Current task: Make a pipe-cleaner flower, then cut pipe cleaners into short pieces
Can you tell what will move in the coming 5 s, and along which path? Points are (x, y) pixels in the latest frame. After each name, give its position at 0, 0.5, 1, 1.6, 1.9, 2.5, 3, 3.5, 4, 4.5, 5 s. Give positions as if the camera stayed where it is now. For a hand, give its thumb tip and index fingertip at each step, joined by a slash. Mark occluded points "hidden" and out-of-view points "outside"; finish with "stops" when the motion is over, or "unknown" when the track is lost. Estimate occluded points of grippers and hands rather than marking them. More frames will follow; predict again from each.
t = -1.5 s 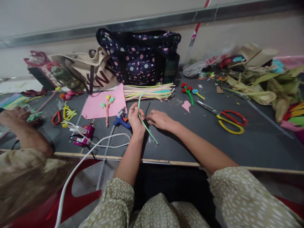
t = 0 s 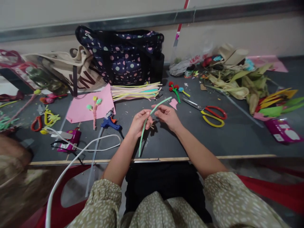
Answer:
light green pipe cleaner: (148, 118) (153, 119) (157, 116) (206, 104) (184, 109) (164, 118) (165, 116) (162, 114) (169, 118) (215, 125) (167, 127)
left hand: (151, 112)/(151, 112) (154, 117)/(155, 119) (155, 117)/(157, 121) (158, 130)/(155, 137) (156, 119)/(157, 123) (164, 128)/(162, 129) (163, 125)/(162, 129) (161, 124)/(157, 128) (163, 131)/(158, 135) (157, 135)/(157, 143) (149, 113)/(153, 122)
right hand: (155, 111)/(154, 110) (190, 91)/(188, 97) (162, 106)/(160, 110) (210, 86)/(207, 96) (186, 94)/(185, 102) (165, 103)/(165, 110) (171, 99)/(170, 106) (161, 108)/(163, 113) (187, 94)/(188, 100) (206, 90)/(206, 99) (174, 101)/(174, 106)

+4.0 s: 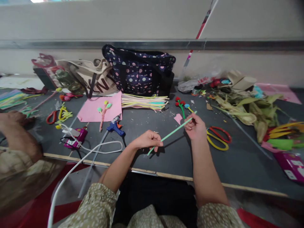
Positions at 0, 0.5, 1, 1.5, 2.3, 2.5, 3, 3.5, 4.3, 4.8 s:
light green pipe cleaner: (172, 133) (216, 149) (169, 141) (162, 140) (166, 140) (164, 142) (132, 146) (138, 144) (138, 143) (147, 138)
bunch of short pale pipe-cleaner pieces: (155, 135) (155, 135) (155, 135) (155, 135) (155, 135) (155, 135) (155, 135) (155, 135) (163, 137) (168, 135)
left hand: (164, 145)/(159, 147) (158, 148)/(157, 156) (154, 125)/(155, 134) (145, 119)/(147, 119) (146, 121)/(146, 118) (152, 122)/(153, 122) (143, 117)/(147, 119) (142, 116)/(145, 120) (144, 117)/(147, 121) (139, 114)/(141, 119)
right hand: (192, 112)/(192, 118) (212, 111)/(211, 120) (179, 117)/(178, 121) (190, 119)/(191, 114) (167, 135)/(168, 137) (165, 137)/(166, 140) (198, 137)/(199, 135) (188, 140)/(189, 132) (161, 136)/(160, 135) (173, 109)/(172, 108)

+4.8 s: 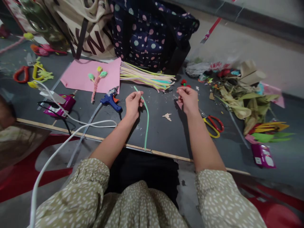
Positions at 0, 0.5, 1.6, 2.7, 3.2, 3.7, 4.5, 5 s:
pale pink pipe cleaner: hidden (152, 81) (196, 72) (139, 97) (147, 97) (143, 95) (137, 94) (131, 94)
right hand: (179, 90)/(178, 90) (174, 82)/(174, 84) (232, 73)/(229, 78) (163, 98)/(162, 101) (172, 94)/(171, 99) (162, 100)/(161, 99) (165, 99)/(165, 101) (164, 99)/(164, 100)

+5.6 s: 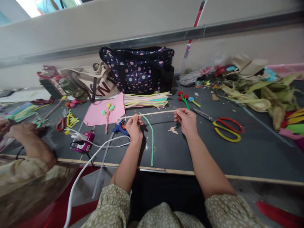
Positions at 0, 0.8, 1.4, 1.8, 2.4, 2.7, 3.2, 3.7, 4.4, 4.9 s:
pale pink pipe cleaner: (150, 114) (137, 118) (146, 116) (149, 117) (149, 117) (148, 117) (149, 117) (148, 116) (148, 117) (145, 117)
large scissors with red and yellow handles: (215, 122) (215, 122) (215, 122) (215, 121) (219, 131) (216, 142) (192, 149) (181, 146) (181, 143) (181, 142)
left hand: (137, 114)/(138, 117) (154, 117)/(154, 117) (145, 115)/(145, 116) (148, 115)/(148, 116) (148, 116)/(149, 116) (148, 116)/(148, 116) (146, 115)/(146, 115) (144, 115)/(145, 114) (147, 116)/(147, 115) (150, 118)/(150, 116)
right hand: (177, 110)/(177, 111) (167, 116)/(168, 116) (172, 118)/(172, 116) (221, 129)/(220, 122) (224, 140)/(228, 134) (208, 148)/(206, 137) (189, 153)/(185, 146) (183, 146)/(175, 148) (182, 144)/(175, 147) (181, 142)/(173, 146)

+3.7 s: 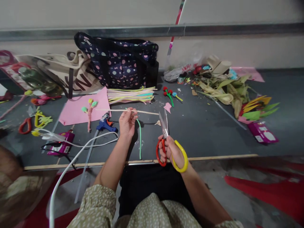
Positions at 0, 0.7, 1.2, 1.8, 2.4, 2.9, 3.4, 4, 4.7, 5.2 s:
pale pink pipe cleaner: (134, 111) (135, 112) (131, 112) (131, 111) (135, 116) (135, 115) (135, 116) (135, 115) (128, 112) (134, 105)
large scissors with red and yellow handles: (166, 137) (166, 134) (167, 132) (167, 132) (165, 132) (165, 132) (165, 132) (165, 132) (169, 132) (172, 134)
left hand: (131, 110)/(131, 109) (133, 110)/(133, 110) (137, 112)/(136, 111) (137, 112)/(137, 111) (147, 116)/(148, 115) (148, 115)/(148, 116) (149, 115)/(149, 116) (149, 115)/(149, 117) (134, 111)/(134, 113) (140, 107)/(138, 110)
right hand: (168, 136)/(161, 139) (167, 134)/(161, 138) (167, 133)/(160, 138) (166, 133)/(159, 137) (166, 131)/(160, 136) (166, 129)/(161, 136) (167, 129)/(162, 136) (166, 127)/(161, 135) (174, 129)/(165, 135) (175, 130)/(166, 135)

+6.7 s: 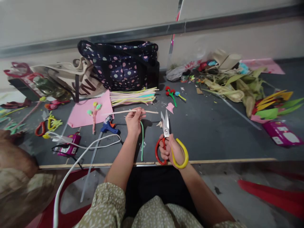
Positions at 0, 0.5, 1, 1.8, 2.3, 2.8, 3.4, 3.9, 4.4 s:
pale pink pipe cleaner: (135, 111) (137, 106) (161, 116) (148, 111) (151, 113) (156, 117) (139, 109) (139, 111) (137, 113)
large scissors with red and yellow handles: (167, 135) (179, 130) (180, 126) (179, 130) (179, 130) (179, 130) (179, 130) (178, 127) (184, 126)
bunch of short pale pipe-cleaner pieces: (160, 124) (160, 124) (160, 124) (161, 125) hidden hidden hidden (171, 122) (171, 122)
single short pale pipe-cleaner piece: hidden hidden hidden hidden (166, 128) (161, 124) (160, 125) stops
left hand: (141, 109)/(140, 109) (147, 112)/(146, 113) (163, 126)/(160, 127) (156, 118)/(154, 120) (157, 121)/(155, 122) (158, 124)/(158, 124) (147, 111)/(147, 111) (144, 110)/(144, 110) (145, 110)/(145, 111)
right hand: (171, 134)/(162, 139) (176, 132)/(174, 133) (178, 130)/(182, 127) (162, 128)/(163, 120) (167, 122)/(165, 122) (168, 125)/(165, 122) (162, 125)/(159, 125) (182, 137)/(185, 127) (188, 134)/(193, 124)

